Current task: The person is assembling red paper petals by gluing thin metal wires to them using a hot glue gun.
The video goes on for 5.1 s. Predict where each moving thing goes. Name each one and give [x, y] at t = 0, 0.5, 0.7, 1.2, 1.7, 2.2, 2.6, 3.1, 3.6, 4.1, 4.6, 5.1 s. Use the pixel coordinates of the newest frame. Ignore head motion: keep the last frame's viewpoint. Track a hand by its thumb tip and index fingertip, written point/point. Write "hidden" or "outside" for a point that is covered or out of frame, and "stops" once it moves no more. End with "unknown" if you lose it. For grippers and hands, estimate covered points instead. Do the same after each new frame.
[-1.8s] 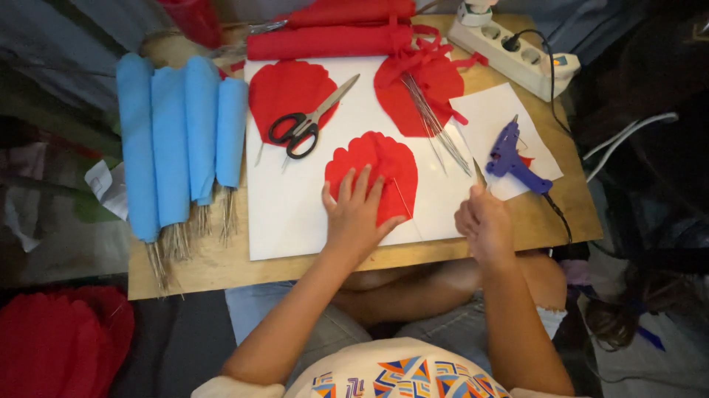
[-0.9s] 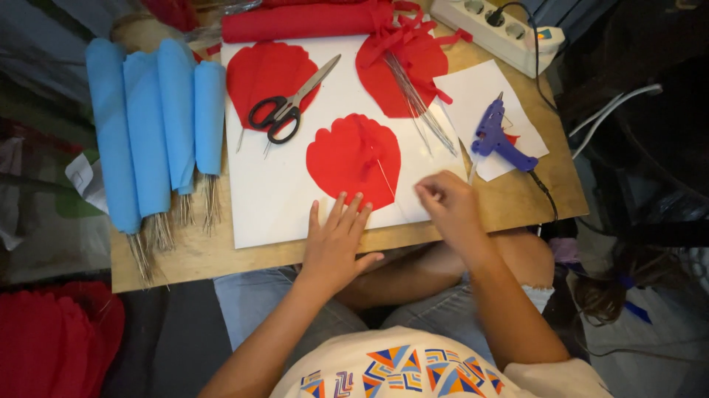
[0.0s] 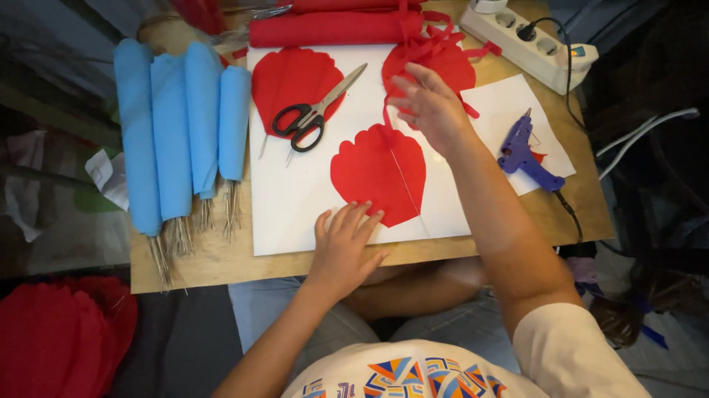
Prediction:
narrow red paper strip: [387, 117] [383, 100] stops
left hand: [387, 251]/[382, 213] [378, 223]/[372, 189] [388, 210]/[385, 179] [387, 170]/[388, 140] [390, 170]/[385, 138] [394, 169]/[386, 135] [398, 174]/[384, 135] [406, 181]/[385, 134] [410, 184]/[386, 135] stops
right hand: [409, 94]/[409, 68] [494, 165]/[503, 146] [515, 182]/[518, 175] [467, 195]/[463, 191] [486, 189]/[483, 184] [444, 214]/[442, 209] [435, 247]/[434, 233] [427, 256]/[425, 241] [426, 256]/[424, 241] [434, 245]/[438, 232] [433, 246]/[428, 232] [432, 242]/[428, 231]

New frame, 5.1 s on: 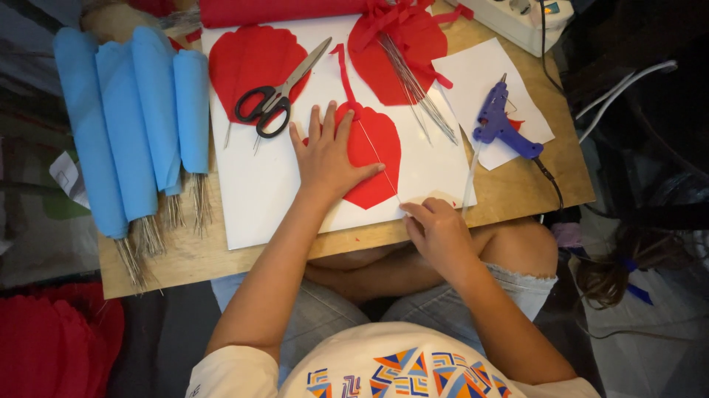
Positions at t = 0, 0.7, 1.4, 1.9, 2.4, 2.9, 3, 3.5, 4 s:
blue hot glue gun: [498, 119] [498, 119] [493, 117] [526, 112] [503, 129] [574, 125] [625, 117] [418, 122] [400, 121]
white paper sheet: [493, 102] [493, 102] [493, 102] [481, 98] [499, 111] [491, 121] stops
right hand: [409, 220]/[403, 209] [585, 148]/[527, 200] [512, 146]/[514, 116] [536, 110]/[546, 106] [516, 148]/[526, 132] [545, 141]/[566, 137] [576, 133]/[585, 129] [406, 142]/[413, 155] [392, 142]/[404, 157]

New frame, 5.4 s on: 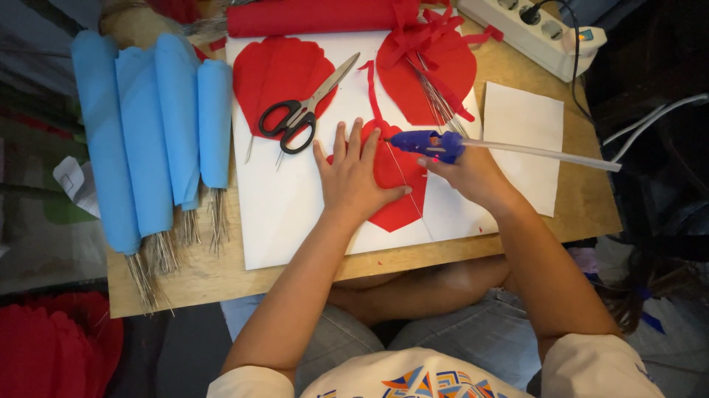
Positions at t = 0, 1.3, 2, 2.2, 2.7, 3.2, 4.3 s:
blue hot glue gun: [432, 145] [433, 144] [431, 149] [433, 149] [434, 151] [436, 156] [428, 179]
right hand: [421, 159]/[436, 163] [418, 165]/[436, 160] [418, 171]/[440, 166] [416, 170]/[440, 167] [420, 172]/[443, 170] [425, 176]/[446, 173] [450, 199]/[448, 172]

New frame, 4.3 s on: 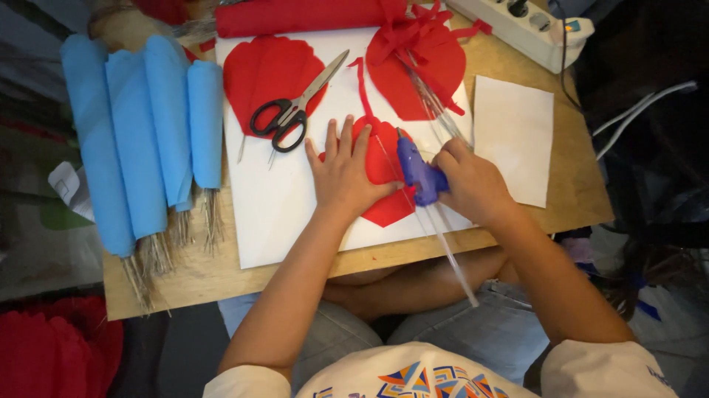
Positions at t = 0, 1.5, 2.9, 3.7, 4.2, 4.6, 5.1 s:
blue hot glue gun: [419, 172] [511, 154] stops
narrow red paper strip: [362, 88] [371, 101] [381, 152] [384, 152] [385, 158] [382, 148] [378, 142]
left hand: [404, 183]/[368, 126] [404, 181]/[370, 130] [404, 181]/[370, 129] [402, 187]/[369, 128] [395, 174]/[370, 130] [393, 170]/[370, 129] [390, 167]/[368, 129]
right hand: [442, 193]/[439, 165] [387, 152]/[388, 135] [393, 171]/[393, 171] [393, 189]/[399, 180] [397, 207]/[404, 190] [390, 175]/[389, 155] [379, 169]/[379, 139]

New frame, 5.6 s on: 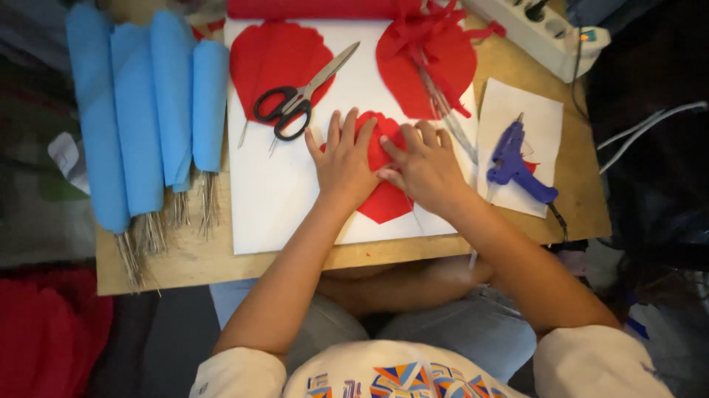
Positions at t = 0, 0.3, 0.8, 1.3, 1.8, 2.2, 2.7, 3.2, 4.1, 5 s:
blue hot glue gun: [513, 160] [513, 160] [513, 160] [513, 160] [513, 160] [513, 160] [512, 159] [599, 150] [563, 153] [435, 158]
white paper sheet: [521, 146] [521, 146] [521, 146] [521, 146] [521, 146] [521, 146] [521, 146] [552, 140] [533, 140] [533, 140]
narrow red paper strip: [383, 142] [404, 160] [398, 167] [378, 109] [356, 102] stops
left hand: [390, 169]/[373, 125] [405, 177]/[380, 134] [404, 196]/[389, 146] [387, 195]/[383, 153] [397, 198]/[385, 150] [401, 201]/[382, 148] [406, 202]/[384, 145] [408, 202]/[382, 146] [407, 201]/[384, 145] [403, 204]/[381, 146]
right hand: [380, 177]/[386, 145] [436, 154]/[430, 128] [421, 184]/[418, 167] [394, 104]/[384, 110] [406, 167]/[403, 161] [429, 142]/[438, 143] [534, 199]/[542, 162] [579, 181]/[607, 159] [542, 177]/[569, 161] [442, 182]/[448, 204]

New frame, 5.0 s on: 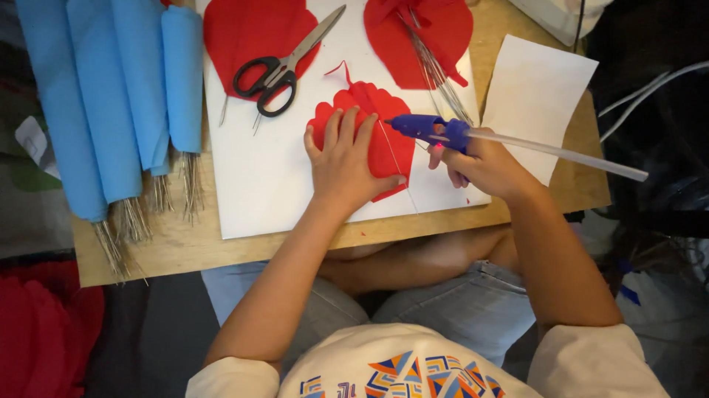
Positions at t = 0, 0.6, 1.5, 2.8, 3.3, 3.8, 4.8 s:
right hand: [440, 155]/[446, 178] [434, 155]/[435, 172] [437, 152]/[447, 170] [433, 152]/[445, 170] [438, 154]/[444, 169] [436, 156]/[450, 176] [437, 161]/[460, 185]

